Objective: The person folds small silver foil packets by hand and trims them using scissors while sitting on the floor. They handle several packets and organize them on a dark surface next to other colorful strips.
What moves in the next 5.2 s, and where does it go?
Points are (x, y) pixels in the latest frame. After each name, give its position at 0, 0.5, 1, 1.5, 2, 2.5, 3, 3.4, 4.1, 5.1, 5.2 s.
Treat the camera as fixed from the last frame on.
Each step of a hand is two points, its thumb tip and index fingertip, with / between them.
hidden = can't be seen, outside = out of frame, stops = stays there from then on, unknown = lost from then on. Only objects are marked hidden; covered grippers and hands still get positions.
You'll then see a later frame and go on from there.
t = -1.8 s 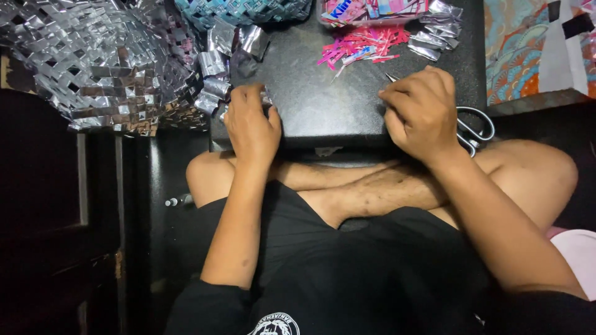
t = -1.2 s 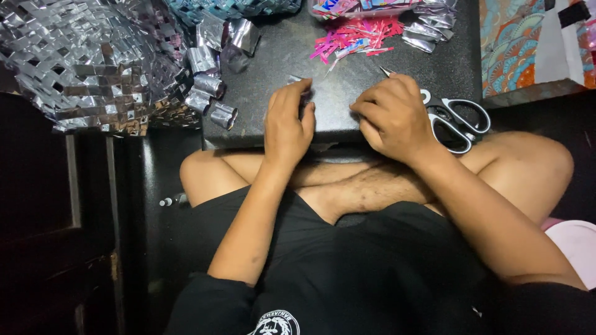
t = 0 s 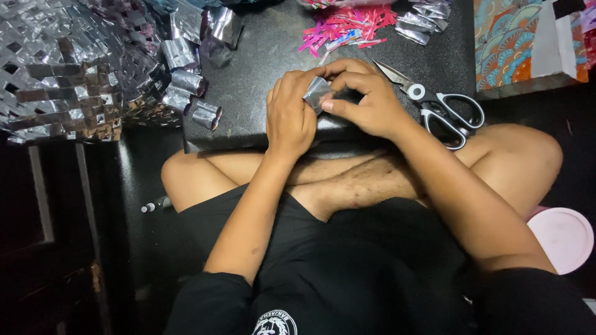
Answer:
small silver foil packet: (318, 93) (332, 92) (330, 85) (330, 92) (334, 94) (330, 89) (329, 88) (327, 88) (331, 71) (336, 80) (336, 82)
left hand: (311, 102)/(322, 69) (319, 112)/(323, 79) (316, 91)/(317, 88) (314, 97)/(316, 84) (311, 100)/(319, 89) (316, 96)/(316, 84) (316, 94)/(316, 85) (314, 89)/(314, 77) (334, 89)/(324, 76) (329, 86)/(326, 73) (328, 87)/(326, 75)
right hand: (326, 110)/(329, 101) (334, 96)/(346, 101) (335, 93)/(341, 73) (346, 87)/(340, 77) (351, 86)/(342, 80) (341, 87)/(342, 77) (344, 87)/(343, 78) (342, 87)/(344, 81) (335, 92)/(339, 72) (342, 82)/(346, 75) (343, 81)/(347, 79)

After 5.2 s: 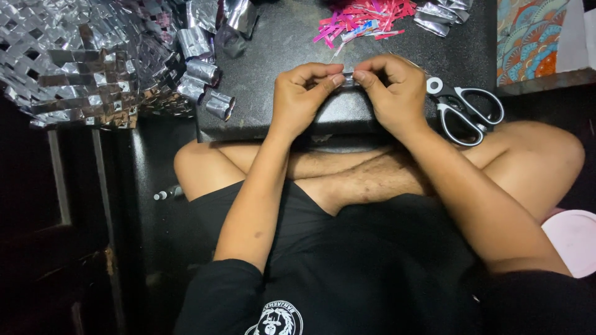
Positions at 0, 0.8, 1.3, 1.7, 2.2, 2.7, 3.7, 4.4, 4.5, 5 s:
small silver foil packet: (348, 76) (344, 70) (350, 121) (346, 138) (330, 147) (336, 138) (347, 145) (332, 135) (337, 134) (345, 124)
black and white scissors: (446, 94) (406, 92) (360, 161) (366, 176) (410, 158) (379, 157) (371, 176) (456, 79) (435, 77) (432, 82)
left hand: (340, 81)/(339, 69) (330, 81)/(326, 74) (335, 122)/(330, 117) (331, 135)/(333, 154) (318, 153)/(316, 164) (344, 156)/(340, 123) (353, 158)/(339, 151) (319, 145)/(336, 149) (323, 142)/(339, 147) (343, 130)/(344, 134)
right hand: (355, 75)/(360, 73) (392, 96)/(406, 68) (348, 127)/(329, 122) (354, 144)/(337, 121) (411, 130)/(383, 99) (364, 130)/(364, 130) (363, 155)/(362, 181) (420, 74)/(421, 32) (410, 71)/(405, 38) (358, 122)/(359, 110)

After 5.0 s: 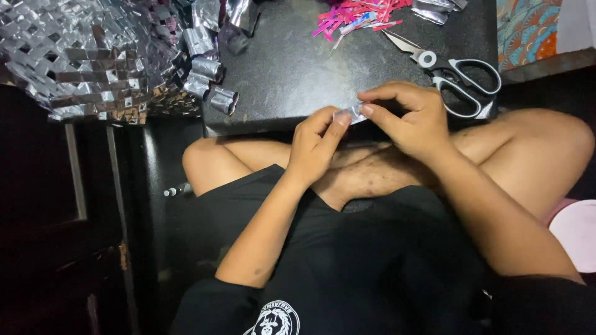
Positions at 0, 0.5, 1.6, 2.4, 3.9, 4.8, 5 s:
small silver foil packet: (351, 114) (358, 106) (357, 129) (358, 182) (346, 208) (348, 190) (354, 181)
left hand: (349, 120)/(350, 125) (358, 121)/(351, 110) (352, 132)/(358, 112) (339, 184)/(337, 186) (333, 212)/(324, 214) (339, 208)/(335, 208) (350, 216)/(345, 199)
right hand: (364, 112)/(365, 99) (373, 101)/(374, 93) (368, 124)/(367, 133) (369, 181)/(380, 187) (364, 219)/(371, 213) (345, 181)/(349, 160) (353, 167)/(353, 144)

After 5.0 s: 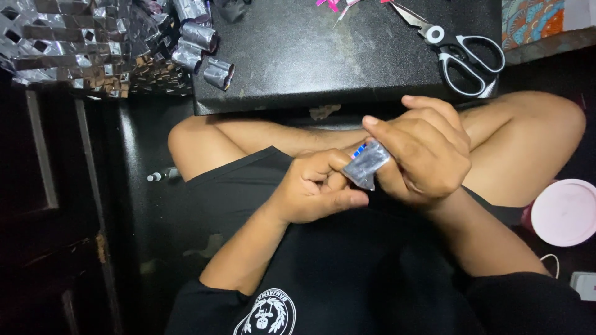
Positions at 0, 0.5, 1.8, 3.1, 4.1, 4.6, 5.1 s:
small silver foil packet: (366, 163) (342, 144) (353, 127) (360, 132) (359, 156) (368, 190) (364, 154)
left hand: (359, 200)/(355, 182) (325, 149)/(313, 140) (353, 149)/(342, 130) (353, 154)/(349, 134) (346, 165)/(349, 158) (347, 204)/(344, 197) (351, 170)/(345, 160)
right hand: (366, 147)/(368, 121) (344, 147)/(352, 154) (365, 136)/(363, 120) (363, 147)/(372, 134) (368, 167)/(371, 162) (389, 182)/(388, 189) (376, 166)/(383, 161)

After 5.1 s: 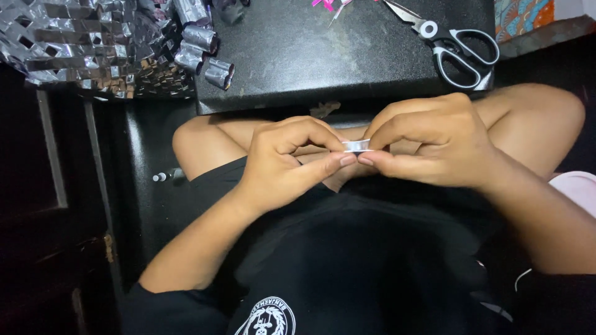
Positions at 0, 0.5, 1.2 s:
small silver foil packet: (356, 146) (351, 126) (343, 101)
left hand: (344, 162)/(338, 152) (335, 131)/(327, 113) (326, 113)/(312, 100)
right hand: (369, 158)/(375, 153) (373, 125)/(374, 109) (397, 32)/(406, 20)

